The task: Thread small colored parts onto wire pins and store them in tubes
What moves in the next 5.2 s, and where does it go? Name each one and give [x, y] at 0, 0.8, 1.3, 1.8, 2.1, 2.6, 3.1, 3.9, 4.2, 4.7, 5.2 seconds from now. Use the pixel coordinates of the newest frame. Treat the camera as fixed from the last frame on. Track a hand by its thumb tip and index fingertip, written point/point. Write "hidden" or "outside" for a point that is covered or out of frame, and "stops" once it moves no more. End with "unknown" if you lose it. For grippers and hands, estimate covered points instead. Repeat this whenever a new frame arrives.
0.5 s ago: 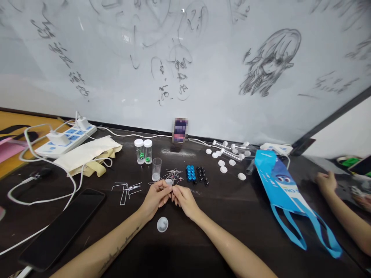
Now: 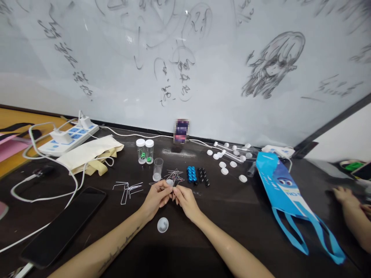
right hand: [173, 189]/[174, 199] [172, 190]/[174, 197] [171, 192]/[173, 193] [172, 190]/[174, 196] [172, 190]/[174, 197] [176, 188]/[174, 196] [171, 191]/[173, 194] [174, 188]/[175, 198] [174, 188]/[175, 200] [172, 190]/[173, 194] [172, 191]/[174, 189]

